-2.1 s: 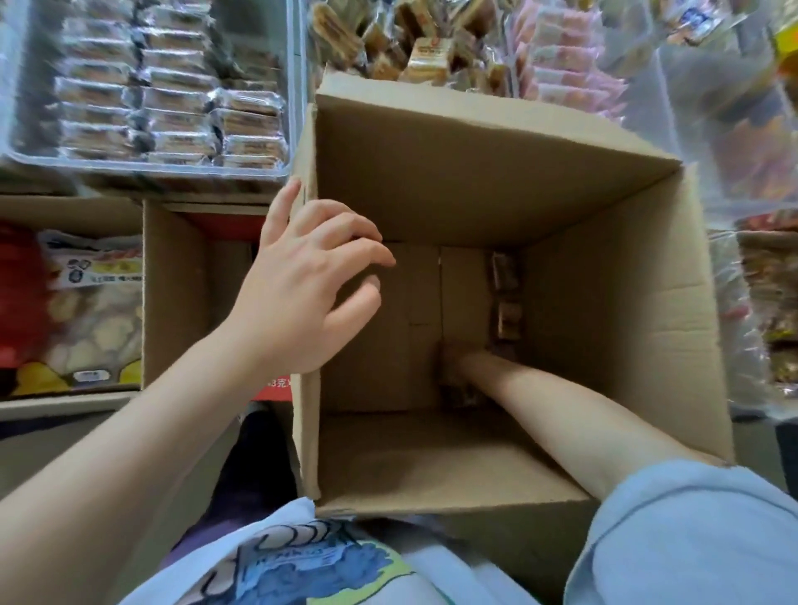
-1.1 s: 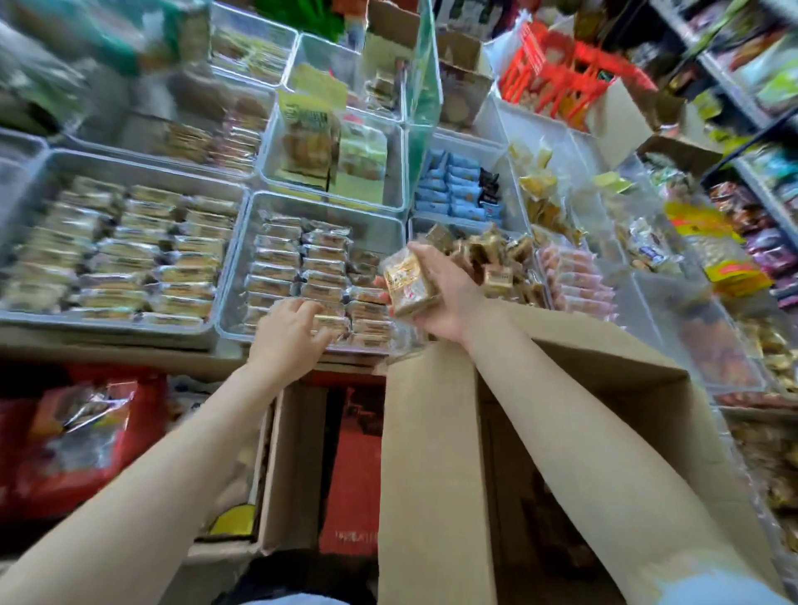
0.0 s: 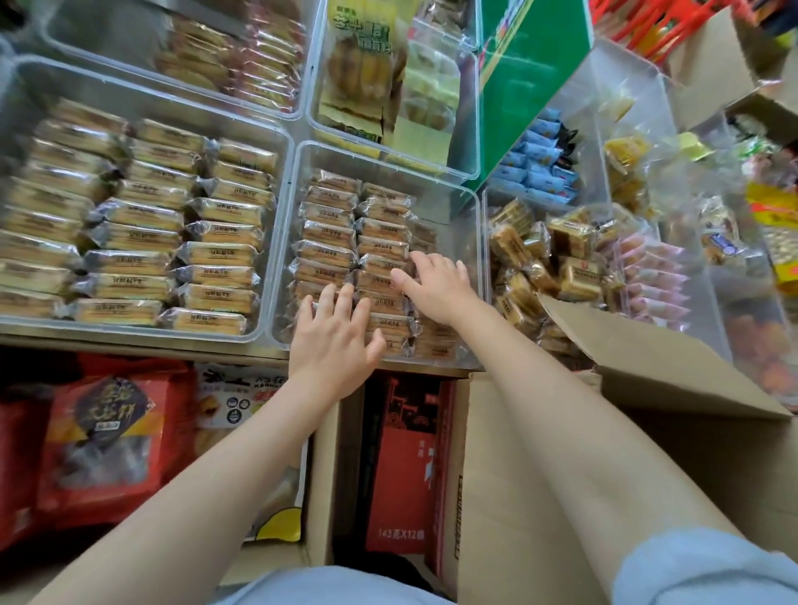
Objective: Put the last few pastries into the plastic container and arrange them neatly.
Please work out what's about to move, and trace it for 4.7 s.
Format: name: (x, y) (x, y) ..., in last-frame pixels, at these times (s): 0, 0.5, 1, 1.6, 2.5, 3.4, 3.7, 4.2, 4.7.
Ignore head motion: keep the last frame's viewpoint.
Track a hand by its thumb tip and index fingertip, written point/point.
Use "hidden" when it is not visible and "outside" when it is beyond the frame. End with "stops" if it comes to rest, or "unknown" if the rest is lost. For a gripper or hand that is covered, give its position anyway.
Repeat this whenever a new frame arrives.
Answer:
wrapped brown pastry: (584, 434) (584, 434) (587, 434) (554, 425) (446, 300) (429, 246) (430, 249) (421, 261) (433, 255)
left hand: (375, 328)/(358, 301) (593, 449)/(587, 404) (665, 510)/(632, 488) (660, 506)/(635, 488) (462, 342)/(478, 250) (409, 291)/(419, 251) (417, 289)/(425, 260) (422, 305)/(422, 265) (447, 334)/(441, 301)
right hand: (395, 269)/(412, 256) (746, 446)/(721, 481) (615, 456)/(616, 450) (583, 439)/(566, 427) (468, 337)/(464, 287) (449, 246)/(432, 230) (455, 256)/(442, 236) (419, 266)/(423, 260) (474, 252)/(466, 272)

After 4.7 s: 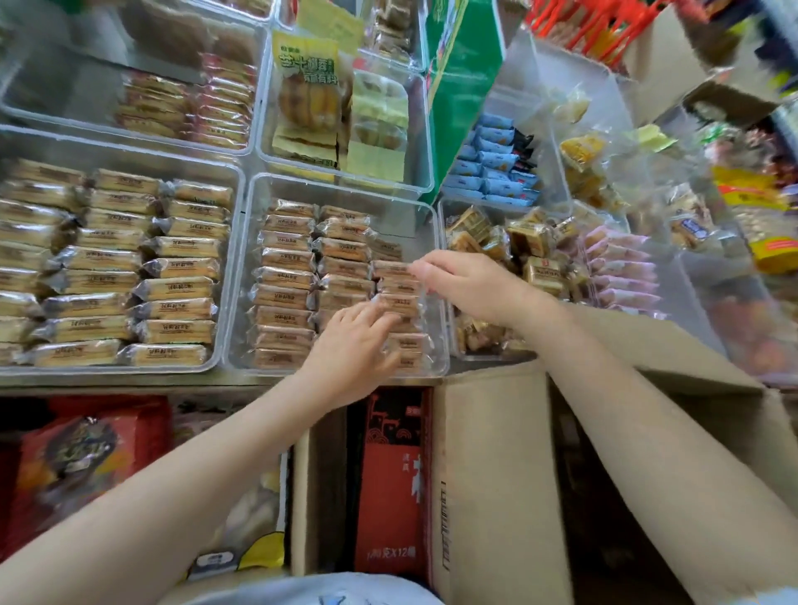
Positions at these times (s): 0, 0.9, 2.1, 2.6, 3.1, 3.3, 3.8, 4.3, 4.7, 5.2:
wrapped brown pastry: hidden (588, 478) (556, 375) (399, 340) (405, 232) (383, 250) (393, 253) stops
wrapped brown pastry: hidden hidden hidden hidden hidden hidden hidden (580, 525) (580, 525) (576, 500)
left hand: (404, 345)/(398, 313) (598, 482)/(579, 443) (642, 498)/(586, 360) (387, 346)/(392, 319) (319, 343)/(311, 321) (320, 345)/(310, 322) (319, 344)/(310, 323) (558, 465)/(552, 422) (634, 528)/(611, 508) (624, 504)/(601, 487)
right hand: (413, 262)/(414, 282) (598, 464)/(592, 459) (611, 396)/(549, 361) (402, 322)/(391, 300) (415, 233)/(416, 224) (398, 244)/(390, 240) (356, 270)/(370, 280) (678, 441)/(688, 501) (603, 503)/(597, 497) (560, 495)/(552, 468)

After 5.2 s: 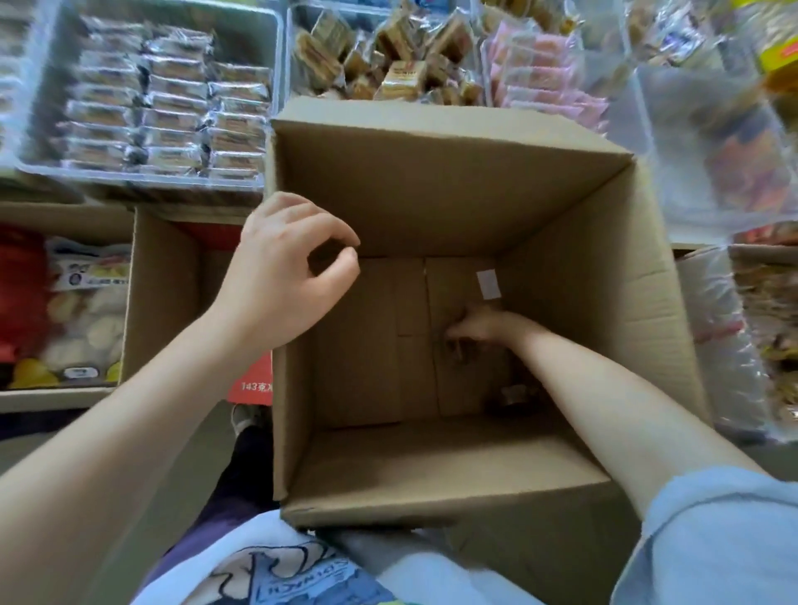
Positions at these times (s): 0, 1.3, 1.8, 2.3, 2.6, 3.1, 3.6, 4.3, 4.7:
wrapped brown pastry: (464, 343) outside (229, 55) (242, 56) stops
wrapped brown pastry: (514, 397) (514, 397) (514, 397) (514, 397) (514, 397) (514, 397) (473, 359) (185, 105) (70, 118)
left hand: (350, 242)/(353, 242) (157, 134)/(165, 102) (165, 141)/(168, 117) (147, 135)/(160, 122) (203, 124)/(226, 97) (382, 246)/(385, 218) (387, 240)/(385, 220) (109, 52)/(132, 76) outside
right hand: (443, 335)/(449, 317) outside (204, 49)/(239, 49) (155, 51)/(184, 78) (297, 40)/(296, 90) (455, 316)/(469, 320) (452, 342)/(456, 342) (202, 50)/(175, 54) outside

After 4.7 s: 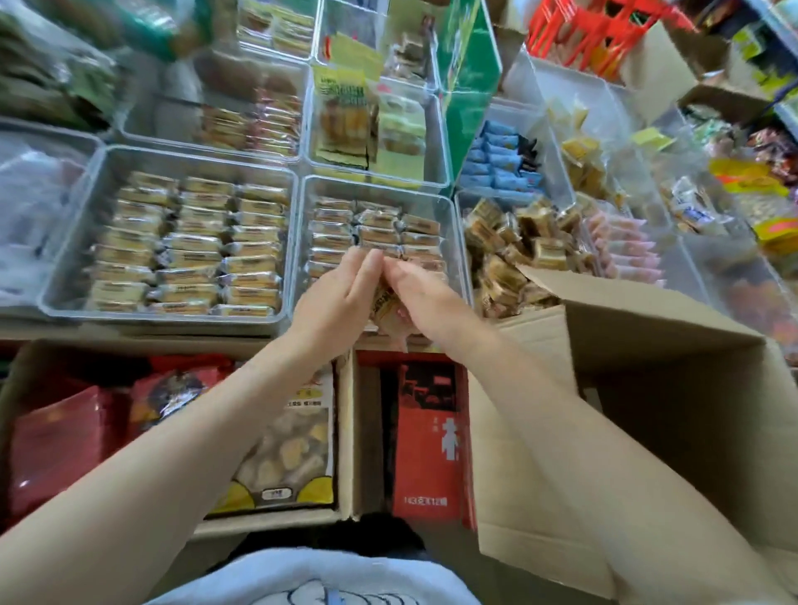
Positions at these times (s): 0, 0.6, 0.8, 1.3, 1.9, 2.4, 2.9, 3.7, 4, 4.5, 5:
wrapped brown pastry: (390, 306) (437, 194) (427, 196) (415, 208) (427, 196) (417, 205) (418, 201) (416, 210) (417, 217) stops
left hand: (379, 252)/(377, 276) (371, 249)/(357, 220) (386, 238)/(379, 209) (412, 244)/(410, 223) (416, 239)/(412, 222) (412, 212)/(411, 212) (412, 214)/(412, 213) (389, 233)/(376, 207) (387, 237)/(378, 209) (307, 267)/(305, 264) (98, 315)/(111, 300)
right hand: (382, 255)/(368, 285) (444, 199)/(446, 187) (435, 198)/(432, 188) (418, 211)/(413, 201) (440, 199)/(442, 189) (436, 208)/(424, 189) (436, 196)/(429, 185) (402, 224)/(411, 208) (392, 230)/(408, 211) (359, 264)/(349, 272) (184, 289)/(176, 302)

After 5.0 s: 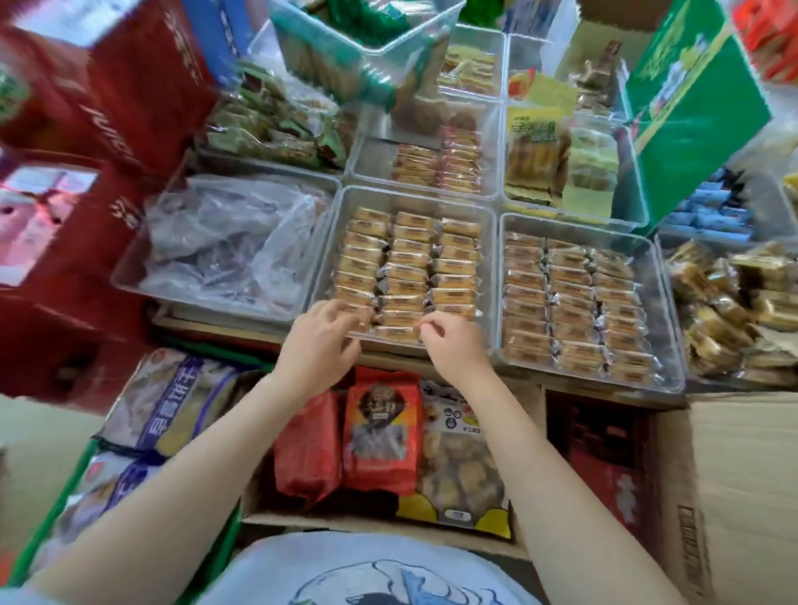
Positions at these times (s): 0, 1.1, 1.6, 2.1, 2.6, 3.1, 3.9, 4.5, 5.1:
left hand: (355, 337)/(355, 323) (311, 321)/(314, 292) (319, 335)/(325, 320) (331, 316)/(323, 329) (313, 312)/(317, 301) (345, 329)/(345, 314) (325, 299)/(333, 280) (347, 306)/(347, 295) (349, 307)/(351, 292)
right hand: (426, 322)/(414, 332) (366, 321)/(365, 323) (353, 317)/(363, 324) (357, 302)/(374, 313) (369, 306)/(370, 314) (361, 309)/(367, 317) (372, 293)/(368, 292) (364, 311)/(372, 319) (374, 262)/(380, 273)

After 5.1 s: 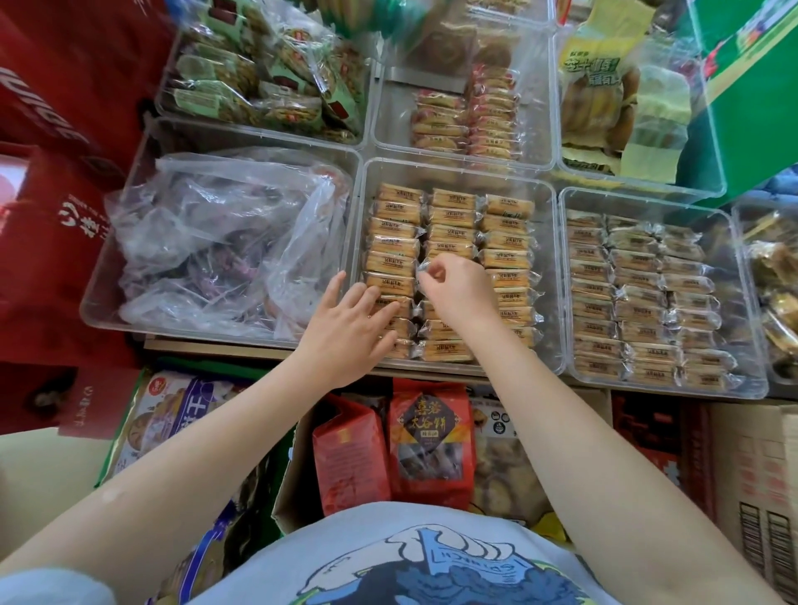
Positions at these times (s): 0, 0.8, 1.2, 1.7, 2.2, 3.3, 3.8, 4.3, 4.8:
left hand: (397, 328)/(390, 301) (413, 329)/(410, 296) (402, 319)/(394, 284) (405, 298)/(397, 267) (409, 295)/(397, 269) (410, 252)/(401, 222) (408, 253)/(400, 226) (406, 256)/(398, 247) (400, 255)/(399, 241)
right hand: (420, 267)/(426, 279) (406, 281)/(410, 291) (403, 295)/(419, 315) (422, 252)/(421, 254) (409, 249)/(419, 273) (408, 221)/(425, 229) (415, 219)/(419, 225) (413, 226)/(414, 230) (410, 232)/(424, 239)

